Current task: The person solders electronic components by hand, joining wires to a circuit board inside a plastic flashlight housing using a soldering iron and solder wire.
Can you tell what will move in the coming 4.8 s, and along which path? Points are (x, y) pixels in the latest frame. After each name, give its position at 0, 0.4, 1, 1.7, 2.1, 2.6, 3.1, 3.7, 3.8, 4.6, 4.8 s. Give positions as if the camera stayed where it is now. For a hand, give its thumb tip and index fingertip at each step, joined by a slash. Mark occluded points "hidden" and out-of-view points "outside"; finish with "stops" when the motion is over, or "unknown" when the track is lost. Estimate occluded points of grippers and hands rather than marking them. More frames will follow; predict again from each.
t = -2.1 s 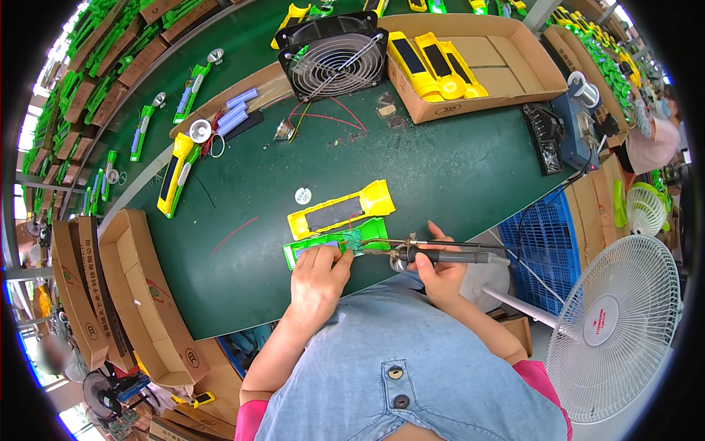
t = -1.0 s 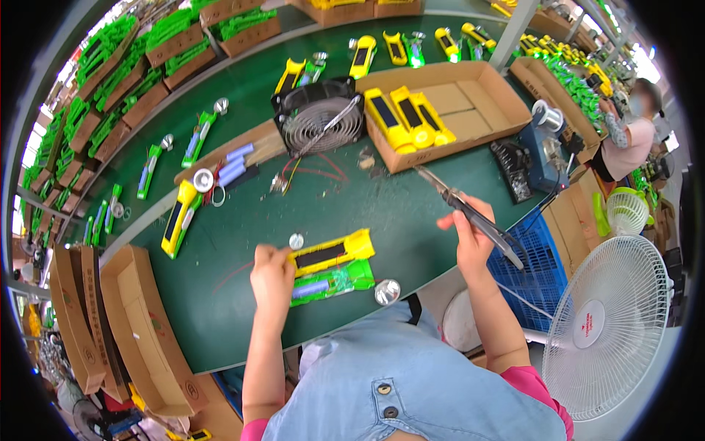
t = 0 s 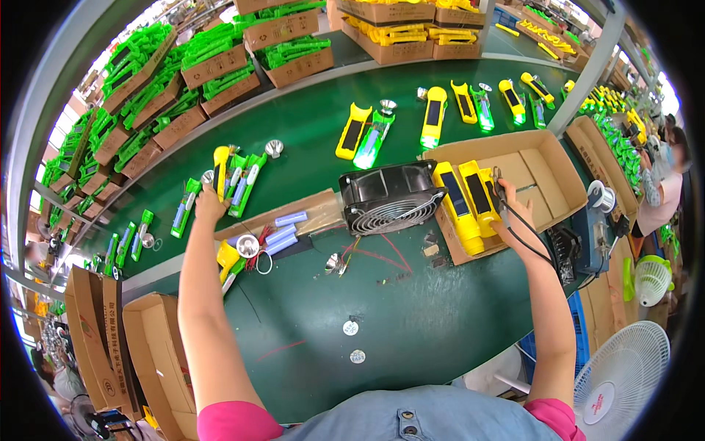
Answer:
soldering iron: (499, 193) (505, 198) (508, 322) (458, 358) (448, 365) (446, 342) (447, 342) (468, 357) (466, 356) (453, 354) (441, 357)
yellow flashlight shell: (221, 171) (244, 189) stops
green flashlight housing with circuit board: (235, 176) (256, 186) stops
yellow flashlight shell: (479, 195) (486, 195) (466, 313) (419, 338) (400, 360) (395, 357) (396, 357) (405, 359) (404, 359) (396, 357) (386, 359)
green flashlight housing with circuit board: (247, 183) (253, 173) (383, 377) (378, 380) stops
left hand: (233, 199)/(212, 187) (252, 193)/(238, 177) (358, 384)/(369, 360) (388, 360)/(390, 355) (361, 352)/(363, 351) (365, 352)/(365, 353) (364, 352)/(364, 352) (363, 353)/(363, 351) (361, 354)/(363, 351) (401, 373)/(403, 372) (398, 366)/(400, 364)
right hand: (498, 221)/(505, 181) (507, 204)/(508, 179) (500, 313)/(504, 301) (450, 354)/(451, 344) (434, 368)/(436, 359) (428, 346)/(426, 340) (429, 347)/(427, 340) (448, 366)/(464, 340) (445, 367)/(462, 340) (434, 363)/(446, 338) (425, 367)/(433, 342)

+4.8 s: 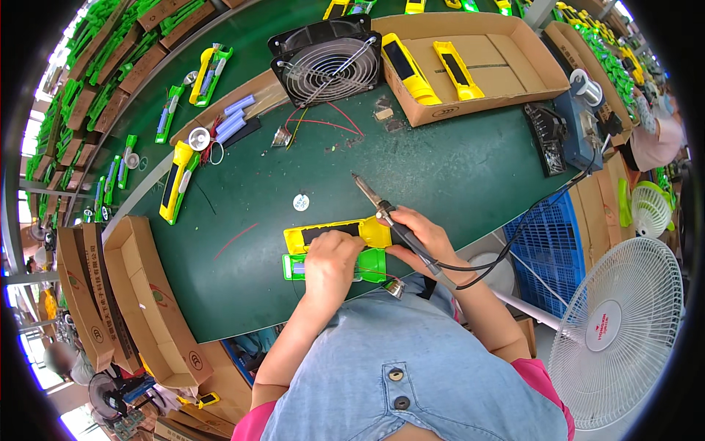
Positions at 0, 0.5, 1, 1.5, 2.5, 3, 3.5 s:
soldering iron: (408, 236) (445, 218) (436, 220) (442, 243) (401, 228) (435, 251) (443, 259)
yellow flashlight shell: (338, 234) (337, 232) (337, 232) (337, 232) (340, 206) stops
green flashlight housing with circuit board: (335, 266) (329, 264) (329, 264) (329, 264) (339, 240) stops
left hand: (359, 248)/(360, 245) (347, 236)/(349, 235) (346, 238)/(348, 236) (345, 237)/(346, 236) (288, 270)/(295, 253) (342, 262)/(344, 255) (347, 264)/(354, 250)
right hand: (392, 251)/(395, 216) (424, 228)/(425, 215) (412, 226)/(414, 213) (423, 243)/(425, 229) (384, 251)/(383, 202) (408, 259)/(417, 231) (426, 259)/(436, 245)

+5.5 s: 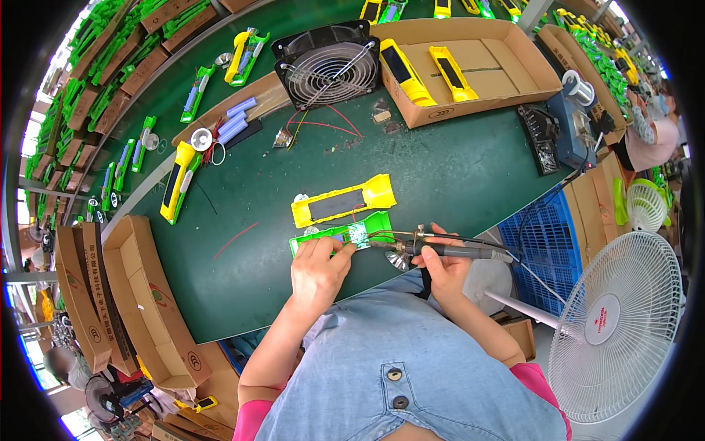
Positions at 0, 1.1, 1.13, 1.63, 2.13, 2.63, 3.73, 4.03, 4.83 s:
soldering iron: (443, 250) (486, 86) (482, 83) (466, 75) (469, 79) (517, 91) (417, 249) (421, 223) (420, 220)
yellow flashlight shell: (343, 203) (337, 223) (336, 223) (175, 59) (194, 74) stops
green flashlight housing with circuit board: hidden (354, 237) (356, 237) (199, 58) (206, 74) stops
yellow flashlight shell: (452, 74) (450, 73) (449, 73) (450, 76) (454, 76) (460, 67) (361, 238) stops
green flashlight housing with circuit board: (196, 94) (196, 94) (196, 94) (196, 94) (219, 81) (297, 166) (339, 271) stops
right hand: (424, 250)/(429, 238) (464, 93)/(483, 60) (462, 93)/(480, 59) (456, 95)/(469, 59) (460, 103)/(470, 64) (482, 100)/(484, 77) (396, 251)/(396, 234) (399, 228)/(400, 221) (397, 228)/(395, 220)

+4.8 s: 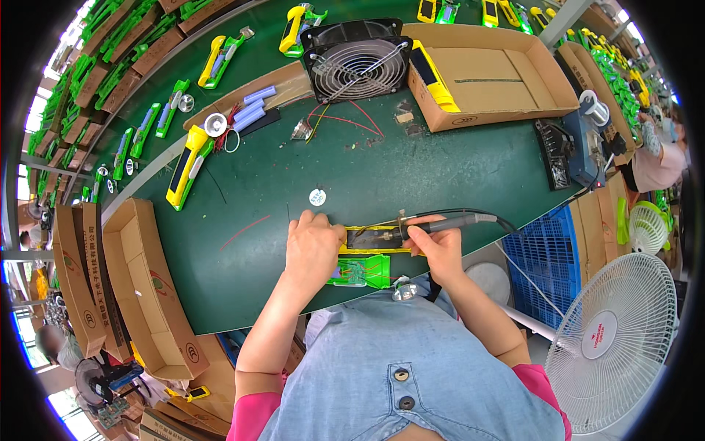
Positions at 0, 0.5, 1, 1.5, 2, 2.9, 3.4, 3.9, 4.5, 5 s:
soldering iron: (435, 225) (450, 247) (445, 245) (437, 240) (448, 238) (444, 219) (446, 257) (393, 259) (432, 242) (456, 267)
yellow flashlight shell: (372, 239) (379, 238) (381, 239) (373, 235) (348, 237) (348, 236) (347, 235) (346, 233) (356, 212) (356, 212)
green flashlight housing with circuit board: (350, 271) (350, 271) (350, 271) (339, 270) (340, 268) (340, 268) (340, 268) (342, 268) (356, 249) (351, 249)
left hand: (338, 239)/(339, 240) (338, 239)/(337, 239) (349, 247)/(344, 242) (364, 272)/(375, 255) (357, 242)/(359, 241) (356, 240)/(356, 240) (355, 240)/(355, 240) (355, 239)/(355, 238) (330, 254)/(330, 245) (360, 271)/(368, 259)
right hand: (412, 231)/(410, 223) (433, 250)/(442, 226) (423, 256)/(432, 223) (416, 249)/(423, 217) (420, 244)/(424, 222) (419, 226)/(418, 221) (424, 256)/(427, 237) (380, 286)/(386, 237) (401, 260)/(411, 220) (435, 267)/(442, 255)

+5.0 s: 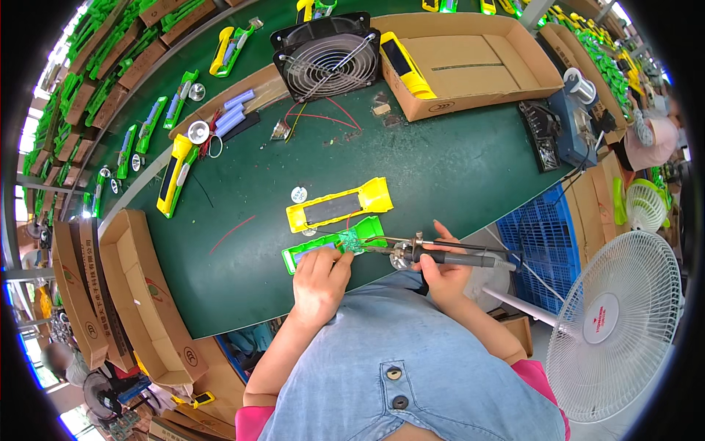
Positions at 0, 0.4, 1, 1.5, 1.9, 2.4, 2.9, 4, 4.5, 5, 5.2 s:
soldering iron: (443, 257) (436, 255) (441, 252) (467, 236) (439, 252) (434, 247) (437, 252) (499, 188) (521, 148) (437, 69) (426, 70)
yellow flashlight shell: (337, 207) (337, 207) (337, 207) (337, 207) (337, 207) (337, 207) (337, 207) (315, 203) (174, 50) (181, 59) (189, 64)
green flashlight housing with circuit board: (336, 245) (335, 244) (336, 244) (336, 242) (335, 243) (335, 244) (334, 244) (347, 213) (191, 54) (203, 67) (203, 67)
green flashlight housing with circuit board: (180, 99) (180, 99) (180, 99) (180, 99) (180, 99) (180, 99) (180, 99) (180, 99) (180, 99) (208, 47) (206, 51)
left hand: (346, 266)/(352, 254) (346, 265)/(349, 254) (345, 262)/(350, 253) (343, 257)/(348, 251) (345, 258)/(348, 253) (346, 257)/(348, 253) (344, 259)/(347, 254) (314, 249)/(284, 236) (190, 75)/(172, 77) (218, 94)/(204, 89) (209, 94)/(201, 86)
right hand: (421, 258)/(428, 245) (414, 257)/(420, 247) (418, 253)/(424, 242) (444, 238)/(450, 221) (409, 257)/(415, 245) (405, 251)/(410, 241) (405, 256)/(410, 250) (484, 182)/(493, 165) (508, 142)/(514, 130) (422, 95)/(439, 53) (416, 98)/(429, 52)

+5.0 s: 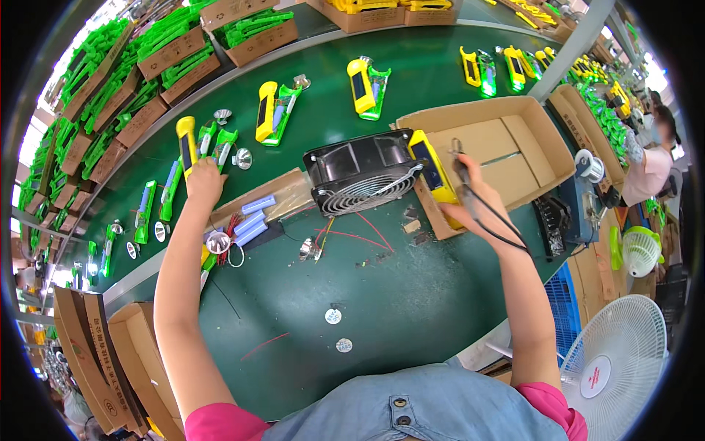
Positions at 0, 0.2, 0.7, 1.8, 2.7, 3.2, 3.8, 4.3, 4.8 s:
soldering iron: (464, 176) (453, 176) (474, 155) (473, 326) (440, 334) (431, 329) (439, 339) (441, 343) (444, 343)
yellow flashlight shell: (186, 146) (201, 162) stops
green flashlight housing with circuit board: (222, 151) (221, 152) (346, 349) (372, 388) stops
yellow flashlight shell: (433, 172) (427, 168) (432, 162) (435, 312) (382, 350) (379, 349) (381, 353) (384, 350) (391, 351)
yellow flashlight shell: hidden hidden (440, 148) (423, 264) (426, 271) stops
left hand: (226, 174)/(211, 168) (216, 175)/(207, 165) (291, 349)/(299, 325) (375, 347)/(381, 338) (347, 348)/(347, 346) (348, 346)/(347, 346) (345, 347)/(346, 346) (346, 345)/(344, 345) (375, 374)/(375, 372)
right hand: (448, 205)/(467, 157) (441, 205)/(457, 155) (449, 182)/(462, 141) (459, 320)/(467, 312) (420, 340)/(419, 329) (410, 336)/(407, 328) (428, 343)/(428, 330) (423, 349)/(432, 328) (427, 347)/(434, 327)

